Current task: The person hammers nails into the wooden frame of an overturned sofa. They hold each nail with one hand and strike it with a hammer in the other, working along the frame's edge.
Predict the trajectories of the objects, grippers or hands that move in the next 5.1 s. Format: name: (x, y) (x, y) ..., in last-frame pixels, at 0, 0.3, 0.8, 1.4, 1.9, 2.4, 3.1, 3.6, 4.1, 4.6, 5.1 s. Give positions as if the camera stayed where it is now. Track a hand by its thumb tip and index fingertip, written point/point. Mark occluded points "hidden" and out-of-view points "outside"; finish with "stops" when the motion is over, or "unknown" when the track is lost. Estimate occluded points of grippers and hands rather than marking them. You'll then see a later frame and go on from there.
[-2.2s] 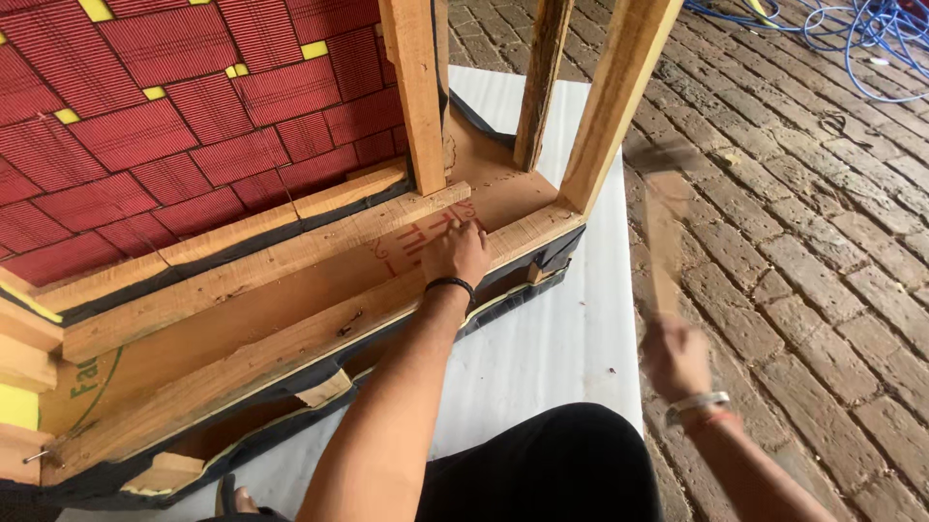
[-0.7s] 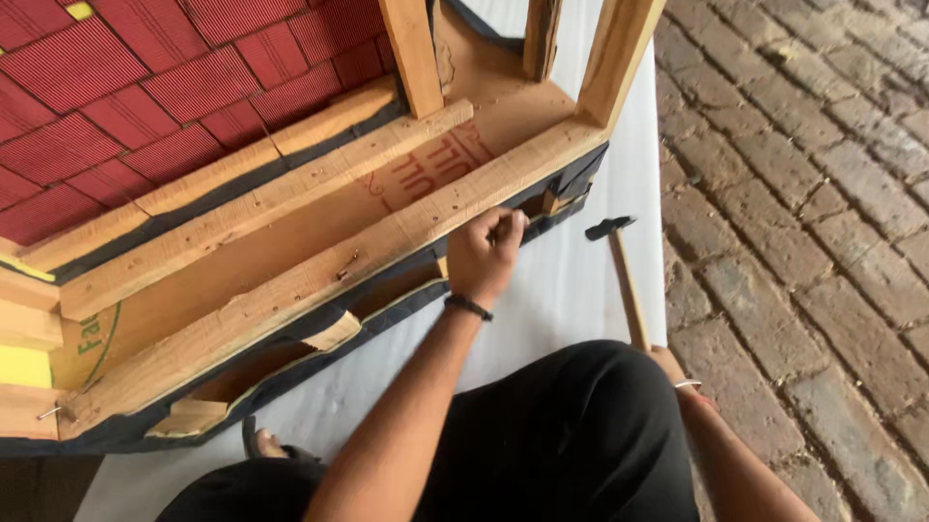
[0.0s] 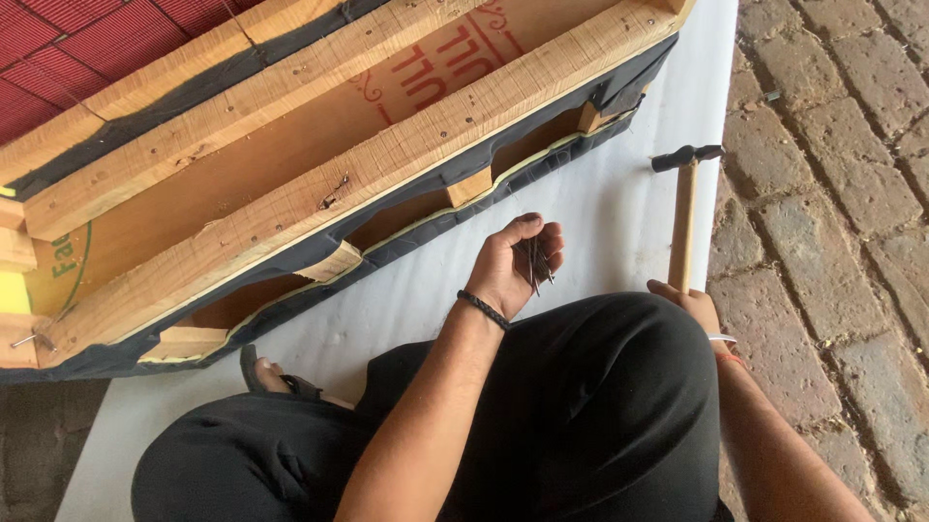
wooden-handled hammer: (682, 225) (680, 227) (779, 146) (733, 88) (804, 49) outside (696, 93) (693, 104) (735, 104) (801, 35) outside
single metal nail: hidden (552, 231) (623, 28) stops
left hand: (535, 223)/(538, 221) (549, 191)/(556, 195) (642, 7)/(634, 4) (638, 17)/(636, 12) (641, 19)/(636, 19) (550, 34)/(549, 33) (518, 63)/(505, 73) stops
right hand: (655, 286)/(655, 298) (651, 288)/(653, 300) (729, 270)/(734, 249) (770, 197)/(735, 220) (804, 176)/(763, 204) (909, 148)/(841, 170) (718, 176)/(692, 209) (712, 171)/(701, 225) (738, 165)/(718, 204) (764, 121)/(737, 184) (884, 68)/(790, 128)

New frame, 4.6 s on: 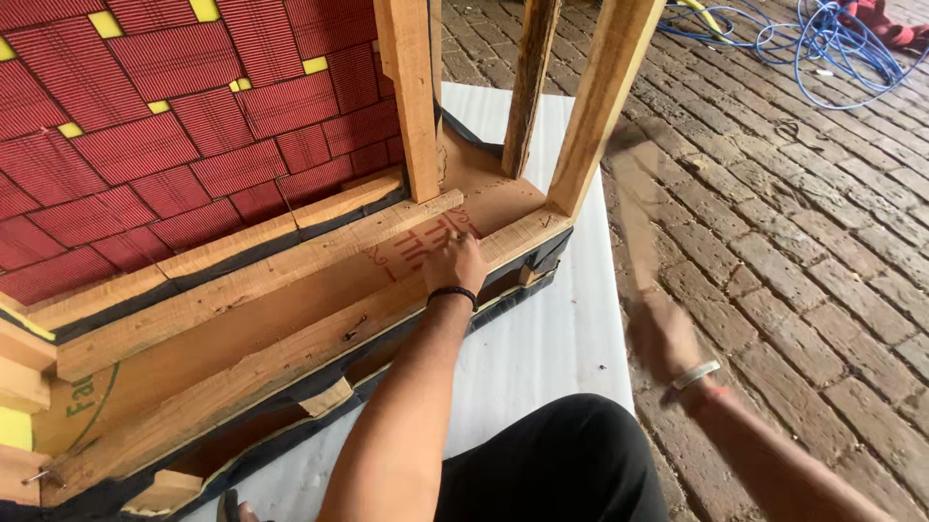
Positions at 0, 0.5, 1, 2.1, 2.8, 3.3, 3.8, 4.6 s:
wooden-handled hammer: (639, 232) (740, 230) (823, 258) (752, 239) (627, 278) (595, 289) (620, 266) (472, 310)
left hand: (473, 243)/(466, 248) (476, 242)/(465, 248) (474, 242)/(464, 247) (470, 246)/(465, 248) (471, 244)/(464, 249) (467, 246)/(464, 249) (467, 246)/(465, 249) (367, 372)/(379, 375)
right hand: (633, 276)/(629, 313) (675, 251)/(645, 279) (769, 231)/(714, 267) (671, 256)/(653, 287) (647, 316)/(622, 341) (618, 315)/(620, 352) (648, 278)/(642, 324) (470, 374)/(481, 381)

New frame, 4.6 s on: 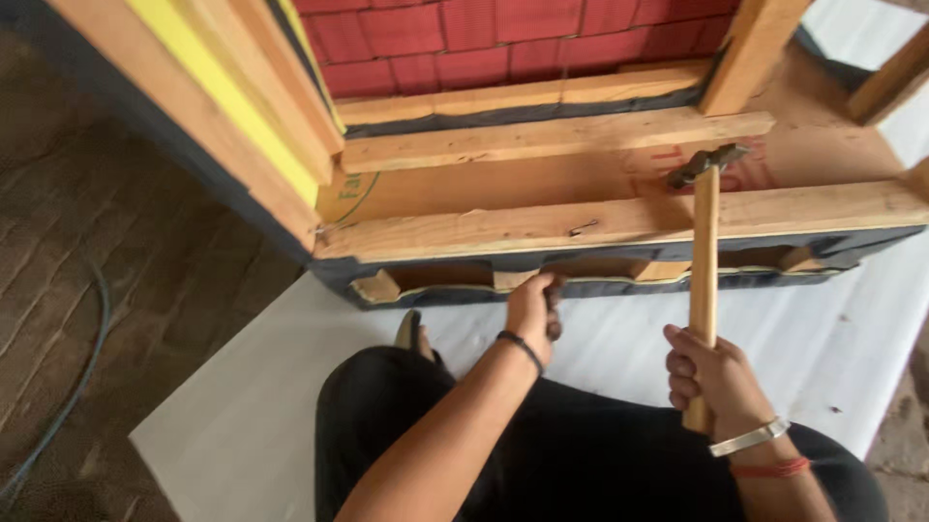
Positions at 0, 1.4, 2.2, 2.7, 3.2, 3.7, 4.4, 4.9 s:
wooden-handled hammer: (704, 268) (696, 277) (708, 270) (697, 259) (541, 278) (421, 255) (423, 258) (434, 212)
handful of dark nails: (552, 307) (561, 344) (552, 302) hidden hidden hidden hidden hidden
single metal nail: hidden hidden (582, 325) (308, 242) (315, 250) (328, 247) (342, 235) (346, 231)
left hand: (552, 275)/(561, 284) (568, 309)/(585, 309) (589, 290)/(588, 288) (334, 220)/(329, 209) (336, 226)/(330, 222) (346, 224)/(338, 220) (351, 219)/(349, 223) (319, 240)/(312, 231)
right hand: (664, 333)/(672, 345) (659, 344)/(678, 329) (674, 341)/(692, 323) (676, 350)/(688, 334) (561, 380)/(565, 371) (462, 315)/(468, 329) (466, 312)/(479, 332) (493, 289)/(490, 305)

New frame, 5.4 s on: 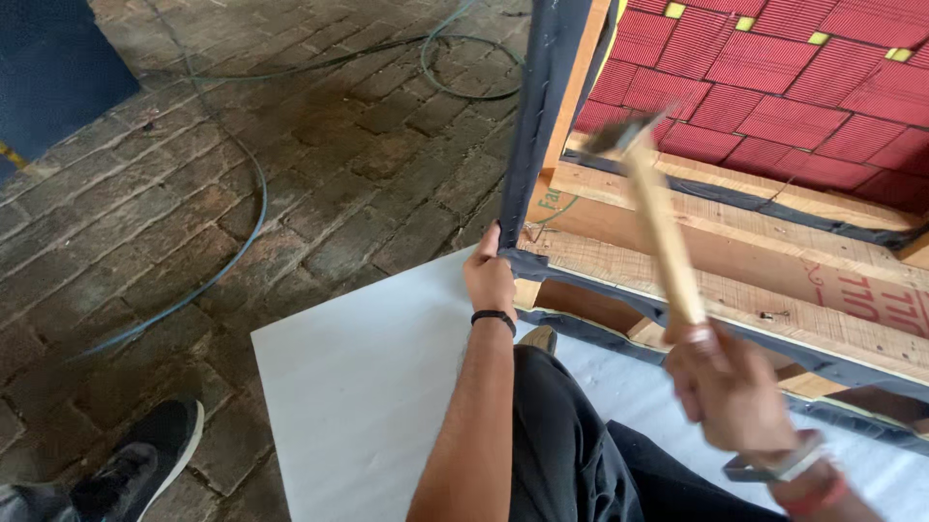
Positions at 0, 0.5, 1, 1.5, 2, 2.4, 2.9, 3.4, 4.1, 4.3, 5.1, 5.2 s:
wooden-handled hammer: (665, 239) (701, 223) (677, 241) (659, 250) (628, 270) (598, 295) (596, 296) (672, 261) (620, 263) (900, 304) (629, 298) (689, 240)
right hand: (697, 330)/(676, 353) (692, 339)/(692, 346) (711, 328)/(685, 360) (713, 326)/(693, 362) (681, 325)/(651, 363) (624, 340)/(623, 371) (638, 313)/(627, 353) (656, 303)/(635, 342) (666, 316)/(636, 341) (899, 269)/(787, 289) (653, 333)/(631, 372) (725, 311)/(682, 345)

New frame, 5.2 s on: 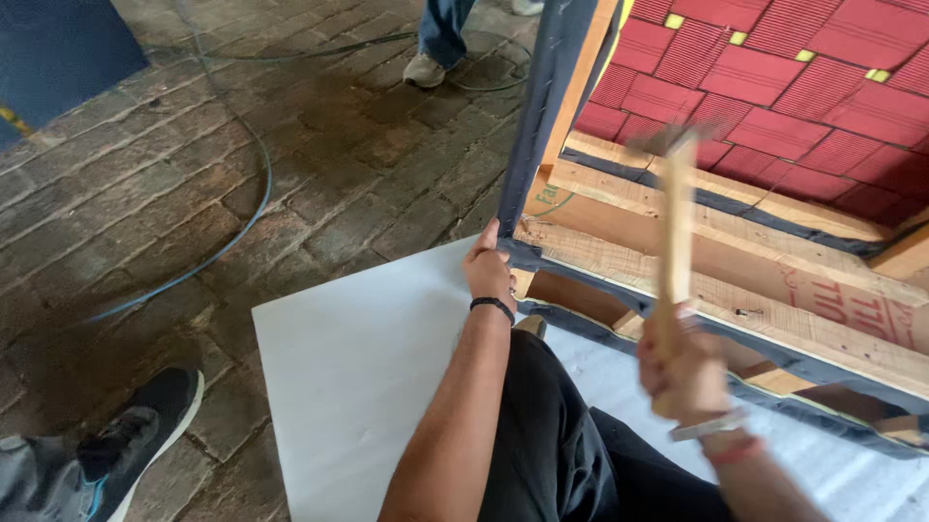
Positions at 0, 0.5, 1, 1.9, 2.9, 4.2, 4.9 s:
wooden-handled hammer: (675, 239) (563, 286) (569, 306) (817, 311) (657, 339) (663, 348) (669, 354)
left hand: (501, 258)/(497, 221) (500, 261)/(496, 224) (495, 261)/(492, 225) (498, 263)/(493, 225) (532, 246)/(543, 253) (590, 314)/(580, 330) (601, 318)/(599, 331)
right hand: (704, 308)/(663, 338) (609, 339)/(590, 373) (602, 340)/(592, 386) (802, 293)/(715, 312) (641, 399)/(637, 418) (624, 394)/(621, 400) (629, 396)/(624, 401)

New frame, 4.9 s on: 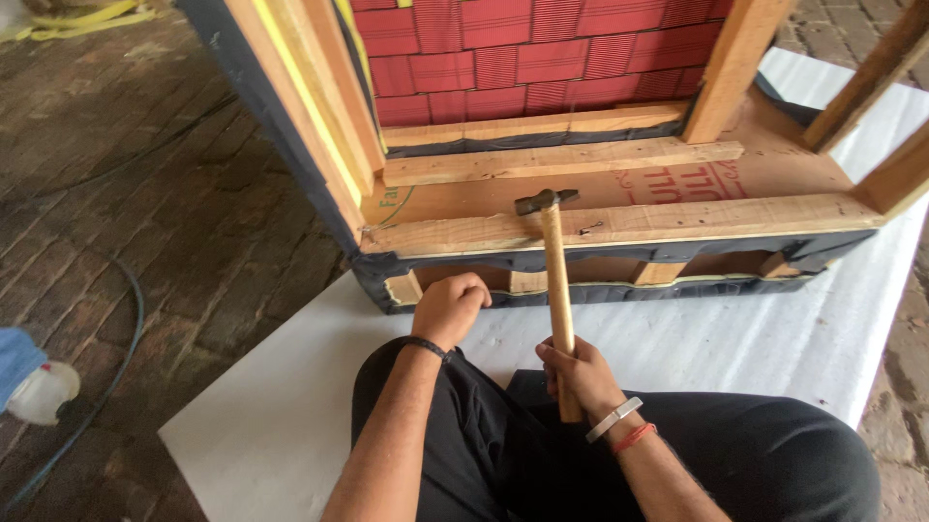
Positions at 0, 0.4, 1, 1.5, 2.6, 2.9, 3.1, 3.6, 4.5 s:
wooden-handled hammer: (559, 293) (560, 292) (559, 291) (557, 292) (560, 285) (585, 267) (667, 207) (691, 232) (617, 238)
single metal nail: hidden hidden (488, 291) (485, 290) (491, 294) (480, 289) (509, 255) (617, 136) (503, 148)
left hand: (480, 290)/(487, 301) (484, 291)/(485, 294) (496, 295)/(487, 293) (492, 292)/(491, 289) (498, 300)/(487, 294) (494, 290)/(496, 282) (522, 260)/(518, 256) (625, 141)/(624, 140) (518, 148)/(518, 145)
right hand: (538, 347)/(541, 353) (539, 352)/(543, 356) (538, 351)/(541, 357) (533, 356)/(537, 363) (539, 356)/(542, 356) (578, 325)/(569, 336) (636, 295)/(646, 282) (691, 307)/(672, 313) (641, 302)/(629, 303)

